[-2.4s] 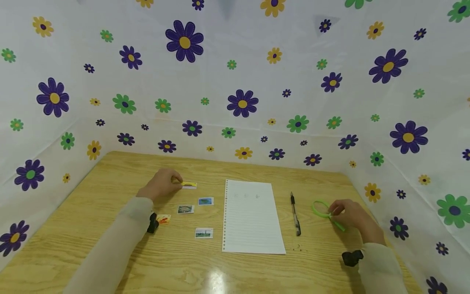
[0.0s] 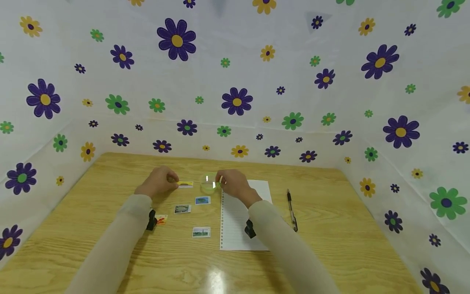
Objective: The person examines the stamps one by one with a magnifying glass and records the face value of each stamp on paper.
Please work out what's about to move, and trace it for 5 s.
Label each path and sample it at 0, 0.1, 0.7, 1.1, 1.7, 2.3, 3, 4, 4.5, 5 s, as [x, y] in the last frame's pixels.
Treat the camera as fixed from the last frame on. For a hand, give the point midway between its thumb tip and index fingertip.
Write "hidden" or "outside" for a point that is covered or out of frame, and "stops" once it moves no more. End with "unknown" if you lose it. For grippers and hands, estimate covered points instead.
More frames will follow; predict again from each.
green magnifying glass: [210, 186] [207, 187] [194, 186] [191, 186] [190, 186] [191, 186] [202, 178] [271, 182] [290, 187] [309, 191]
right hand: [221, 182] [218, 182] [206, 183] [204, 184] [202, 184] [203, 184] [214, 180] [278, 186] [297, 191] [314, 196]

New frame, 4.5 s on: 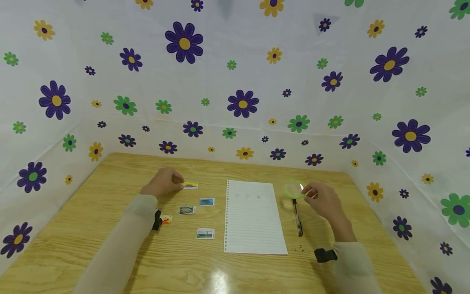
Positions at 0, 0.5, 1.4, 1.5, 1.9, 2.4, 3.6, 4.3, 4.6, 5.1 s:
green magnifying glass: [296, 190] [315, 195] [323, 209] [324, 211] [325, 211] hidden hidden [325, 212] stops
black pen: [297, 215] [297, 215] [297, 215] [297, 215] [297, 215] [297, 215] [297, 215] [289, 191] [283, 181] [275, 175]
left hand: [187, 183] [187, 183] [187, 183] [187, 183] [188, 183] [217, 192] [230, 208] stops
right hand: [303, 195] [320, 200] [329, 212] [330, 213] [330, 212] [300, 201] [295, 201] [285, 190] [281, 188] [271, 186]

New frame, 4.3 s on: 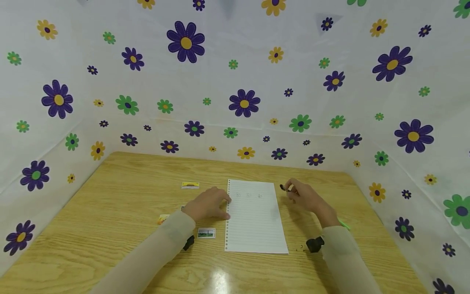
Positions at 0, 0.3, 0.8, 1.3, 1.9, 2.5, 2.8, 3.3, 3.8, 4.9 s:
black pen: [290, 191] [284, 180] [276, 175] [273, 174] [268, 177] [262, 181] [261, 183] [258, 186] stops
right hand: [286, 190] [282, 188] [272, 185] [267, 184] [260, 183] [254, 190] [252, 192] [245, 194] stops

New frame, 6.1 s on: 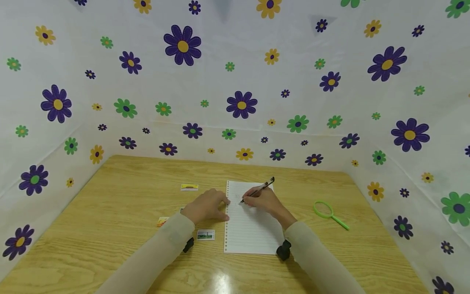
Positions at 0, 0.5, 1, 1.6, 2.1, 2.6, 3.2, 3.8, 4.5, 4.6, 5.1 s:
black pen: [257, 190] [259, 190] [259, 190] [258, 190] [263, 187] [272, 185] [278, 190] [285, 196] [288, 201] [288, 203] [291, 206]
right hand: [245, 197] [246, 197] [245, 196] [245, 195] [250, 192] [259, 190] [267, 190] [277, 190] [281, 193] [282, 193] [285, 194]

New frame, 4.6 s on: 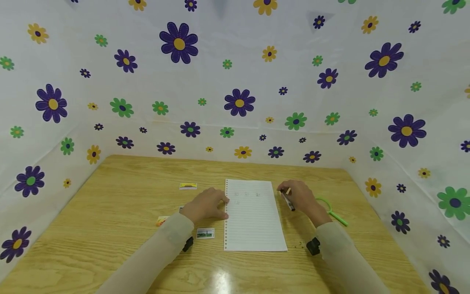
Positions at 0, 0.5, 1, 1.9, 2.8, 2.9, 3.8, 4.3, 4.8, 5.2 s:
black pen: [287, 200] [289, 204] [291, 207] [291, 210] stops
right hand: [280, 191] [284, 192] [287, 194] [289, 195] [288, 199] [288, 199] [288, 200] [288, 202] [289, 203] [293, 196]

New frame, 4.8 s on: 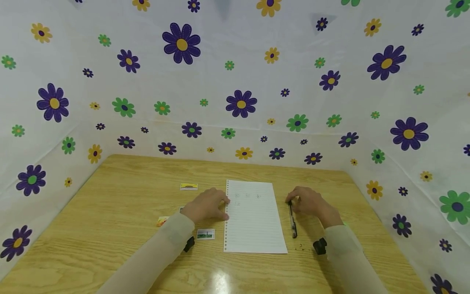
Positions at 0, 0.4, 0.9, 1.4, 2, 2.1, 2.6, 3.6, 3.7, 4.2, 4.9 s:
left hand: [231, 208] [230, 201] [212, 196] [206, 200] [204, 200] [202, 201] [194, 207] [189, 209] stops
right hand: [290, 204] [294, 197] [310, 197] [319, 201] [321, 202] [322, 202] [330, 207] [329, 211] stops

